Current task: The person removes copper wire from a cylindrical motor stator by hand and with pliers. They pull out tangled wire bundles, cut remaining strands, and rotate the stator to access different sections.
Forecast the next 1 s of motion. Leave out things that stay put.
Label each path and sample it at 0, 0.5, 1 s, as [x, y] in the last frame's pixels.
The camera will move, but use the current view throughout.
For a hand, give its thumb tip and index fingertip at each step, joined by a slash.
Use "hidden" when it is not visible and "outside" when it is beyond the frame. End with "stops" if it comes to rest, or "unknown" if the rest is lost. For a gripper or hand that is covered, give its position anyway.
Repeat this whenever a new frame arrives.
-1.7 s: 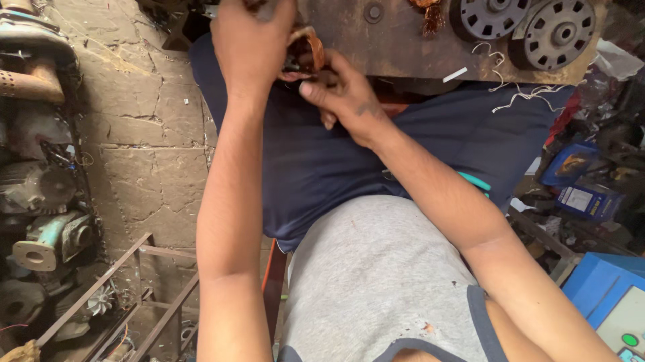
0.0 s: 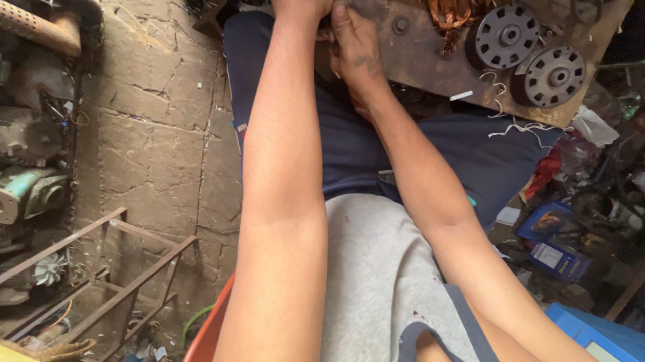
right hand: [342, 3]/[329, 37] [327, 21]/[315, 31] [334, 44]/[327, 32]

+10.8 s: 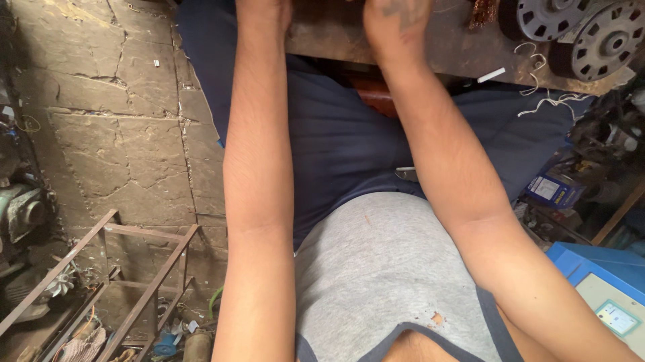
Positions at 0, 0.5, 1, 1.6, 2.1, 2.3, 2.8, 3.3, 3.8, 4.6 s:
cylindrical motor stator with copper windings: hidden hidden outside [353, 12] [348, 20] [347, 18] [376, 9] [480, 77] [509, 141] [554, 134]

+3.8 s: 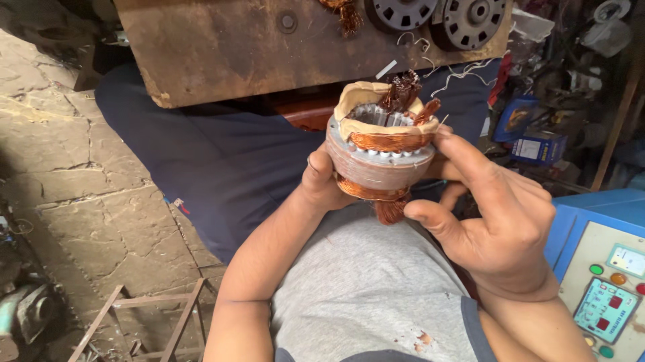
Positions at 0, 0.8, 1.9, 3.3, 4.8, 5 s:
cylindrical motor stator with copper windings: [381, 149] [405, 136] [404, 179] [389, 170] [311, 90] [328, 98]
left hand: [312, 159]/[385, 114] [421, 210]/[358, 92] [440, 249]/[333, 122] [439, 213]/[309, 131] [244, 104]/[312, 50] [228, 125]/[339, 30]
right hand: [400, 204]/[446, 133] [443, 171]/[457, 93] [407, 164]/[404, 122] [374, 179]/[389, 139] [324, 161]/[354, 139] [368, 194]/[407, 184]

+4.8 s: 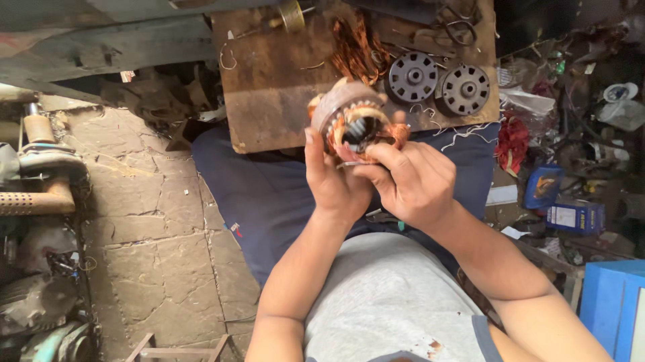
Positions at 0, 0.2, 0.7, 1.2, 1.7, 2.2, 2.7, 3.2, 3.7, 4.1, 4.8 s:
cylindrical motor stator with copper windings: [351, 121] [362, 115] [332, 151] [325, 133] [315, 102] [316, 98] [323, 98] [329, 81] [367, 75] [385, 80] [370, 105]
left hand: [308, 130]/[352, 102] [303, 130]/[369, 83] [260, 182]/[328, 61] [254, 157]/[337, 78] [258, 148]/[341, 81] [261, 133]/[333, 74] [268, 131]/[339, 74] [287, 121]/[351, 79] [334, 114]/[359, 75] [358, 141]/[363, 97] [321, 155]/[332, 37]
right hand: [358, 165]/[378, 146] [387, 179]/[410, 162] [365, 233]/[374, 224] [326, 197]/[342, 182] [333, 134]/[345, 130] [338, 154]/[367, 131] [341, 148]/[358, 125] [364, 128]/[377, 116] [430, 97]/[440, 98] [443, 109]/[451, 124] [409, 155]/[415, 136]

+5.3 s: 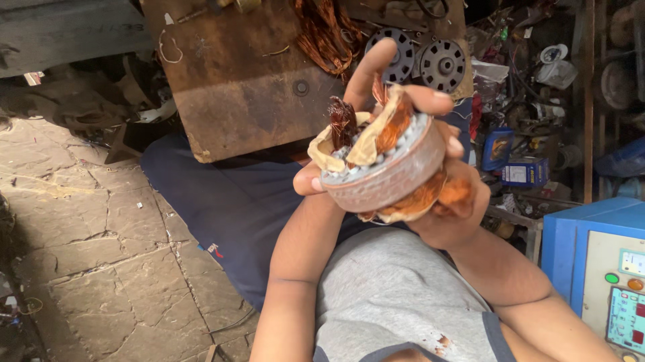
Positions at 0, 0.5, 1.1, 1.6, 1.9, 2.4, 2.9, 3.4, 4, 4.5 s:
cylindrical motor stator with copper windings: [384, 161] [376, 173] [389, 161] [385, 137] [391, 140] [392, 145] [396, 142] [431, 142] [440, 136] [381, 69]
left hand: [303, 192]/[386, 40] [312, 172]/[402, 42] [327, 138]/[402, 45] [336, 117]/[397, 35] [336, 113]/[399, 41] [326, 117]/[405, 44] [325, 115]/[408, 45] [368, 113]/[425, 56] [376, 114]/[424, 56] [334, 94]/[361, 50]
right hand: [400, 210]/[412, 171] [388, 194]/[402, 172] [387, 204]/[409, 179] [409, 168]/[414, 178] [396, 178]/[416, 183] [396, 186]/[417, 190] [401, 182]/[421, 186] [408, 191]/[441, 172] [424, 172]/[452, 174] [402, 131]/[428, 121]

